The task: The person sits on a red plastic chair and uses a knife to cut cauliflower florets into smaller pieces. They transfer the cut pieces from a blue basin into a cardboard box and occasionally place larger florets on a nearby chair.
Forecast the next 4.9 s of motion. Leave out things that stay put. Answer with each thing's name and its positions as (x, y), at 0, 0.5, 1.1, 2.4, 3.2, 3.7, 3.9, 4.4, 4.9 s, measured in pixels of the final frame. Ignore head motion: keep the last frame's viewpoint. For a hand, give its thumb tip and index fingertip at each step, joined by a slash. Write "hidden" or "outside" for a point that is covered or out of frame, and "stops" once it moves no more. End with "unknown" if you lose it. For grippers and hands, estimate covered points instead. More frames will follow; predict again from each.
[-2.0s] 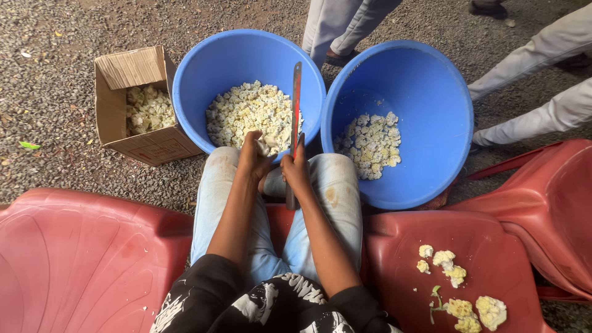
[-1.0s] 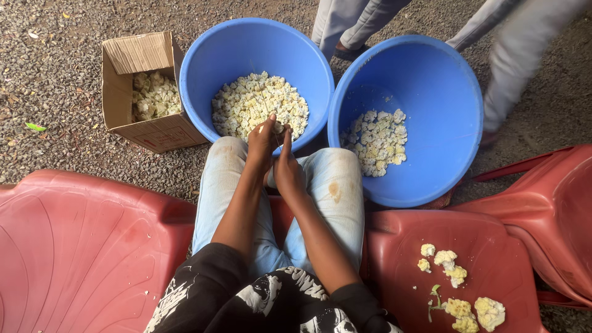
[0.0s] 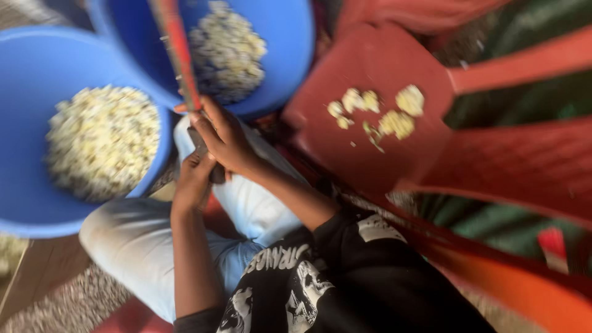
long knife with red-marked blade: (190, 93) (228, 77) (187, 67) (142, 91) (135, 111) (131, 123) (138, 119) (119, 134) (124, 144)
large cauliflower floret: (410, 100) (406, 98) (263, 91) (146, 154) (152, 160) (152, 155) (158, 147) (143, 160) (145, 163)
left hand: (214, 154)/(221, 156) (243, 161)/(243, 140) (228, 152)/(221, 112) (141, 143)/(148, 127) (139, 142)/(155, 126) (134, 139)/(156, 131) (135, 139)/(155, 126) (109, 147)/(150, 135) (114, 150)/(146, 150)
right hand: (201, 124)/(197, 108) (399, 94)/(422, 91) (256, 108)/(279, 78) (155, 174)/(178, 135) (164, 162)/(159, 135) (160, 155)/(155, 135) (160, 150)/(165, 146) (145, 155)/(154, 154) (146, 158)/(165, 172)

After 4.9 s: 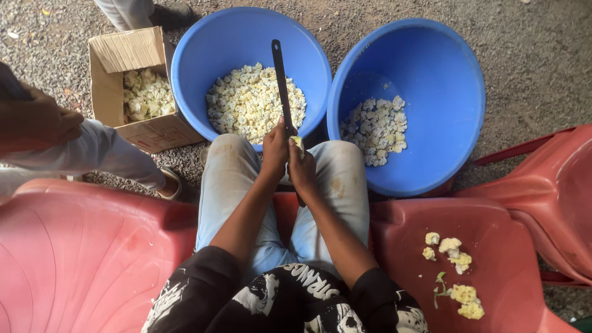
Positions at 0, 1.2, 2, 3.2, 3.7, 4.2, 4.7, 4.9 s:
long knife with red-marked blade: (288, 122) (282, 83) (296, 123) (261, 115) (271, 117) (271, 121) (259, 127) (256, 132)
large cauliflower floret: (295, 145) (280, 135) (263, 133) (256, 130) (251, 115) (242, 116) stops
left hand: (280, 121)/(293, 136) (266, 120)/(279, 120) (236, 110)/(261, 117) (258, 102)/(265, 118) (228, 87)/(252, 90) (239, 92)/(224, 89) (232, 89)/(223, 82) (239, 89)/(225, 82)
right hand: (292, 141)/(287, 159) (299, 128)/(284, 133) (289, 137)/(292, 138) (278, 138)/(281, 127) (274, 144)/(276, 139) (273, 146)/(278, 142) (267, 152)/(271, 148) (265, 154)/(268, 148)

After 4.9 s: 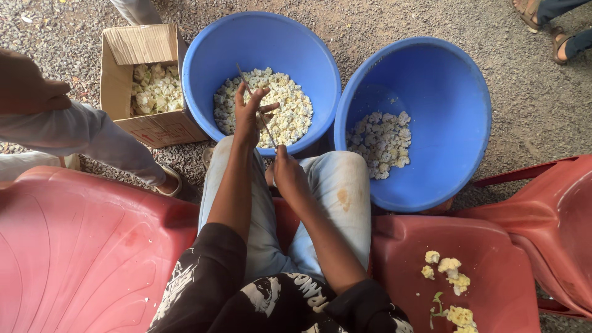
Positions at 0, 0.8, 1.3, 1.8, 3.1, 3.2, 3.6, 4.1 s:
long knife with red-marked blade: (270, 135) (270, 130) (291, 122) (310, 123) (274, 120) (272, 118) (282, 136) (296, 124)
large cauliflower floret: (261, 118) (264, 114) (273, 127) (286, 127) (280, 127) (280, 121) (282, 122) (268, 120)
left hand: (258, 92)/(243, 84) (246, 89)/(252, 93) (261, 100)/(264, 103) (275, 106)/(282, 103) (259, 102)/(277, 105) (270, 103)/(278, 102) (280, 111)/(276, 98) (243, 102)/(259, 105)
right hand: (277, 157)/(280, 152) (280, 153)/(283, 143) (275, 142)/(283, 143) (287, 140)/(294, 134) (280, 155)/(285, 147) (280, 155)/(285, 145) (283, 155)/(288, 146) (292, 149)/(296, 142)

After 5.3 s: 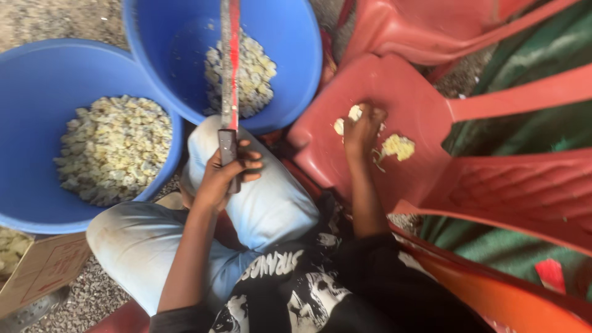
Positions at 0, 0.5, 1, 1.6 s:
long knife with red-marked blade: (229, 93) (177, 97) (190, 85) (153, 133)
small white cauliflower floret: (356, 114) (265, 129) (133, 152) (133, 159)
left hand: (244, 162)/(247, 143) (206, 149)/(209, 133) (133, 128)/(143, 117) (128, 133)/(165, 129)
right hand: (345, 118)/(357, 103) (216, 121)/(215, 104) (183, 127)/(179, 130) (148, 157)/(158, 143)

